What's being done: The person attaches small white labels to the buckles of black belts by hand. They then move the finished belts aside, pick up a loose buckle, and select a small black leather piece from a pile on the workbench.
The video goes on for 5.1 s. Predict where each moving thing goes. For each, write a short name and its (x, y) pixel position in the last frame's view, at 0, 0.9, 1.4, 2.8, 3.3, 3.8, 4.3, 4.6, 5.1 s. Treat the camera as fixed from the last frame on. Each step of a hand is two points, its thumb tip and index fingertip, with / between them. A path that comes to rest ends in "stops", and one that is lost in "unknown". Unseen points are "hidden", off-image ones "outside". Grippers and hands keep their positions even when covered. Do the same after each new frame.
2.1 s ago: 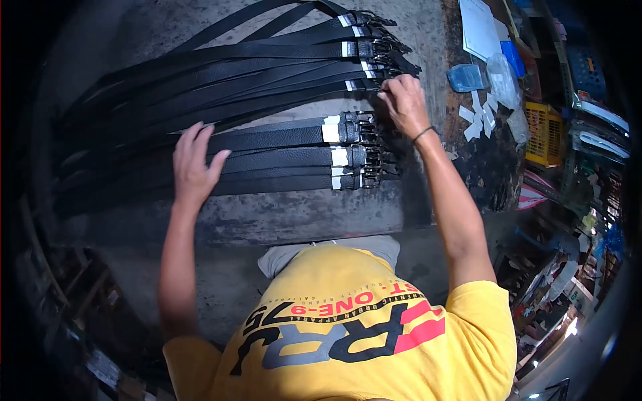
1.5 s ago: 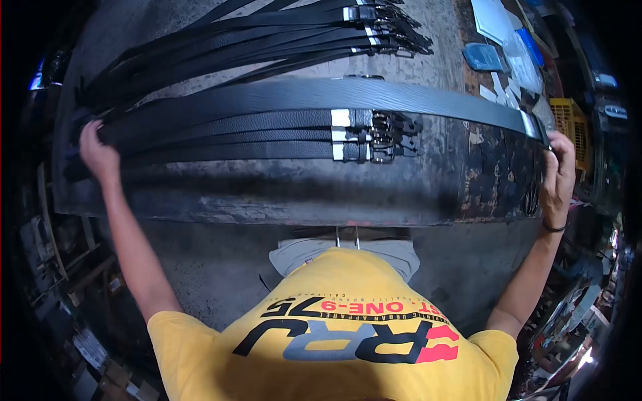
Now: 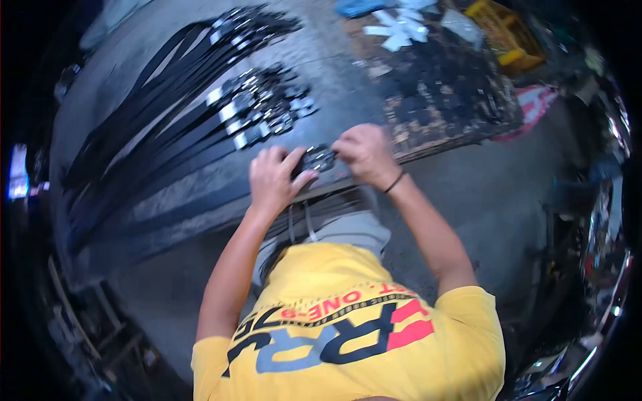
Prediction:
black belt with metal buckle: (191, 210) (172, 215) (234, 189) (198, 197) (206, 194) (201, 193) (202, 190) (201, 189) (197, 189)
left hand: (311, 174)/(301, 150) (217, 208)/(207, 191) (139, 234)/(136, 223) (279, 164)/(257, 141) (269, 162)/(257, 143) (267, 161)/(257, 143) (265, 162)/(258, 145) (262, 162)/(255, 145) (257, 163)/(252, 147)
right hand: (338, 158)/(333, 151) (410, 135)/(400, 112) (384, 146)/(375, 124) (478, 116)/(484, 110) (487, 104)/(494, 99) (453, 74)/(459, 71) (468, 65)/(466, 61) (455, 61)/(454, 53) (427, 61)/(430, 55)

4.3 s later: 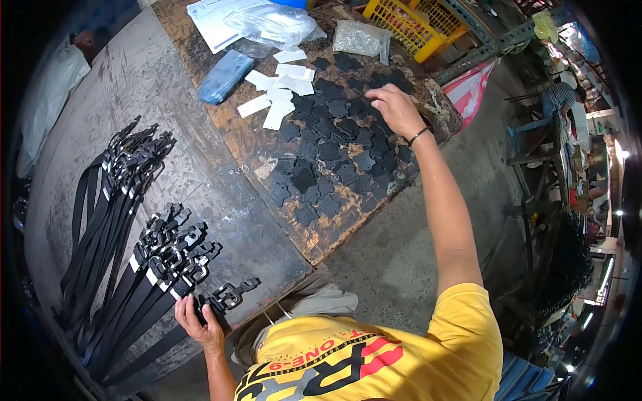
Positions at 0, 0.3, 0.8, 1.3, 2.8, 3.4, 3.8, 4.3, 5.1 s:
small black leather tag: hidden hidden (317, 112) (286, 181) (188, 327) (179, 318) (173, 301) (213, 290) (200, 322)
small white label: (254, 105) (254, 105) (254, 105) (254, 105) (254, 105) (253, 106) (221, 114) (207, 280) (190, 318)
thin tag string: hidden hidden hidden hidden hidden hidden hidden (225, 179) (262, 253)
left hand: (202, 307)/(189, 296) (200, 308)/(188, 298) (197, 312)/(186, 302) (176, 329)/(166, 320) (192, 325)/(188, 324) (179, 319)/(176, 311) (181, 300)/(176, 294) (214, 293)/(211, 285) (187, 323)/(197, 306)
right hand: (374, 102)/(370, 96) (357, 101)/(354, 89) (322, 119)/(324, 107) (290, 177)/(279, 167) (297, 118)/(292, 115) (269, 105)/(262, 92) (236, 111)/(235, 104) (233, 180)/(235, 171) (263, 235)/(266, 228)

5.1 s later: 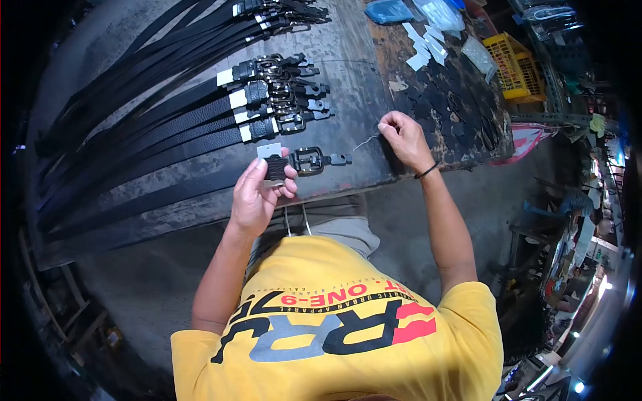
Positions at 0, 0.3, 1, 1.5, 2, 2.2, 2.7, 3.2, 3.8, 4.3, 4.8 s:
small black leather tag: (275, 167) (285, 173) (283, 183) (277, 198) (285, 212) (292, 212) (305, 208) (307, 212) (305, 203) (305, 207) hidden
small white label: (270, 154) (281, 160) (262, 176) (261, 188) (264, 198) (275, 200) (292, 194) (290, 190) (296, 197) (296, 198) (289, 203)
thin tag string: (366, 141) (364, 145) (288, 178) (279, 186) (289, 197) (296, 202) (302, 203) (302, 194) (305, 194) (305, 195) hidden
left hand: (260, 160)/(283, 150) (274, 166)/(289, 159) (273, 176)/(267, 168) (273, 188)/(265, 180) (279, 203)/(276, 188) (292, 206)/(285, 194) (302, 201)/(297, 187) (301, 198)/(295, 184) (290, 196)/(296, 191) (292, 199)/(295, 192) (298, 203)/(298, 180)
right hand: (383, 125)/(385, 123) (369, 148)/(368, 139) (294, 177)/(298, 176) (286, 186)/(289, 181) (302, 197)/(295, 194) (309, 201)/(300, 201) (310, 210)/(309, 201) (309, 205)/(308, 203) (314, 199)/(316, 191) (311, 201)/(313, 195) (309, 209)/(309, 202)

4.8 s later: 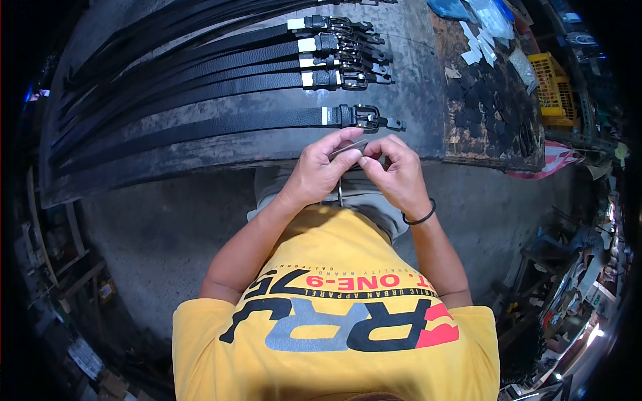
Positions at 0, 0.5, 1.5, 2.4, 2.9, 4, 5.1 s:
small white label: (348, 147) (347, 149) (352, 159) (363, 153) (356, 163) hidden (343, 159)
thin tag string: hidden hidden (368, 161) hidden hidden (351, 152) (351, 131)
left hand: (356, 151)/(357, 130) (352, 158)/(359, 141) (365, 169)/(361, 157) (354, 155)/(360, 150) (348, 157)/(354, 150) (344, 154)/(346, 144) (349, 137)/(346, 135)
right hand: (365, 160)/(366, 153) (362, 168)/(363, 160) (375, 161)/(373, 159) (375, 155)/(376, 148) (369, 160)/(370, 151) (354, 155)/(355, 156) (358, 126)/(359, 124)

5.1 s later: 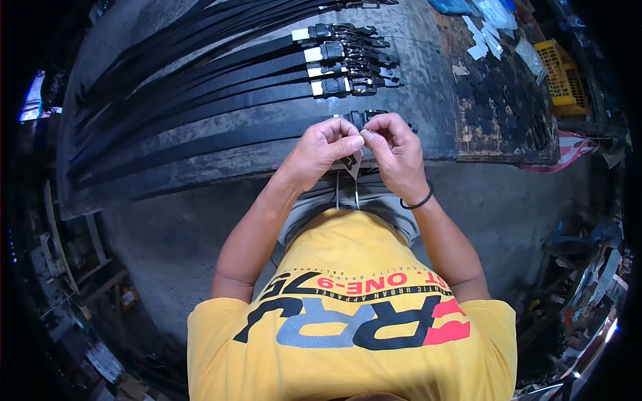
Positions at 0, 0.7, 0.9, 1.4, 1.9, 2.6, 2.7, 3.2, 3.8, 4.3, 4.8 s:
small black leather tag: (348, 160) (345, 148) (344, 146) (348, 151) hidden hidden hidden hidden hidden hidden hidden
small white label: (355, 165) (342, 160) (339, 159) (348, 167) hidden hidden hidden hidden hidden hidden hidden
thin tag string: (361, 137) hidden hidden hidden hidden (352, 126) (351, 122) (349, 117) (354, 117) (358, 116) (359, 116)
left hand: (360, 144)/(357, 141) (346, 122)/(338, 122) (354, 125)/(354, 130) (354, 123)/(355, 126) (352, 121)/(341, 113) (337, 132)/(339, 126) (339, 129)/(339, 123) (343, 113)/(339, 107) (350, 112)/(349, 111) (351, 116)/(349, 113) (354, 119)/(350, 114)
right hand: (368, 132)/(368, 131) (362, 134)/(357, 108) (366, 133)/(360, 112) (369, 129)/(365, 123) (373, 126)/(368, 117) (365, 119)/(363, 113) (362, 120)/(362, 113) (356, 119)/(355, 116) (362, 117)/(361, 113) (367, 118)/(362, 107) (369, 118)/(367, 104)

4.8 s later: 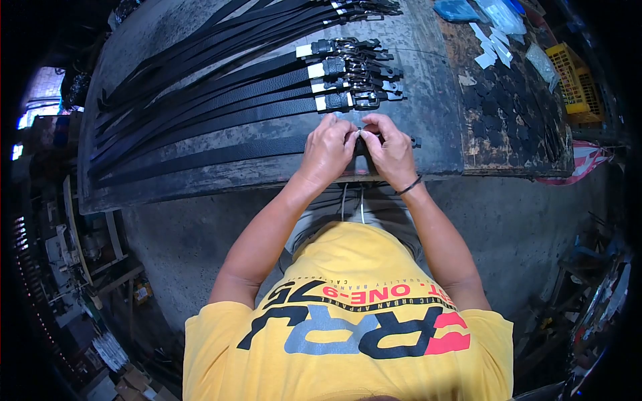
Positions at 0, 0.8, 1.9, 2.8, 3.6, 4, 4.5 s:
right hand: (369, 133)/(367, 118) (369, 131)/(369, 121) (368, 132)/(368, 123) (364, 135)/(362, 129) (361, 138)/(363, 135) (362, 142)/(364, 135) (362, 130)/(365, 128)

